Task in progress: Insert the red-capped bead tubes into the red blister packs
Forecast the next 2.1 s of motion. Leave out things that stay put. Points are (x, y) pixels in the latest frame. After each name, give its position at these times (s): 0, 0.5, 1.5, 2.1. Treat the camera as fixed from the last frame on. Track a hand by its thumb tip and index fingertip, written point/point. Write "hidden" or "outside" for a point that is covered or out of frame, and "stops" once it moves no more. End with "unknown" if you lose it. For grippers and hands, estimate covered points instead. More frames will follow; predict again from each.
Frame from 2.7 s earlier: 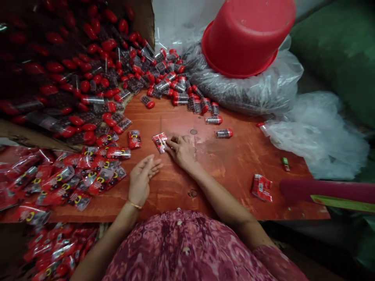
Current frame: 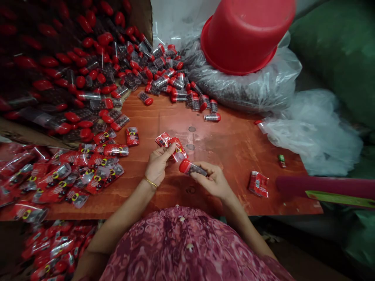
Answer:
red-capped bead tube: (193, 169) (187, 161) (181, 153) (177, 148)
left hand: (178, 143)/(177, 148) (181, 148)/(179, 151) (178, 145)/(183, 145) (178, 147)/(182, 154)
right hand: (191, 174)/(187, 171) (186, 165)/(183, 164) (179, 158)/(181, 156) (177, 154)/(177, 152)

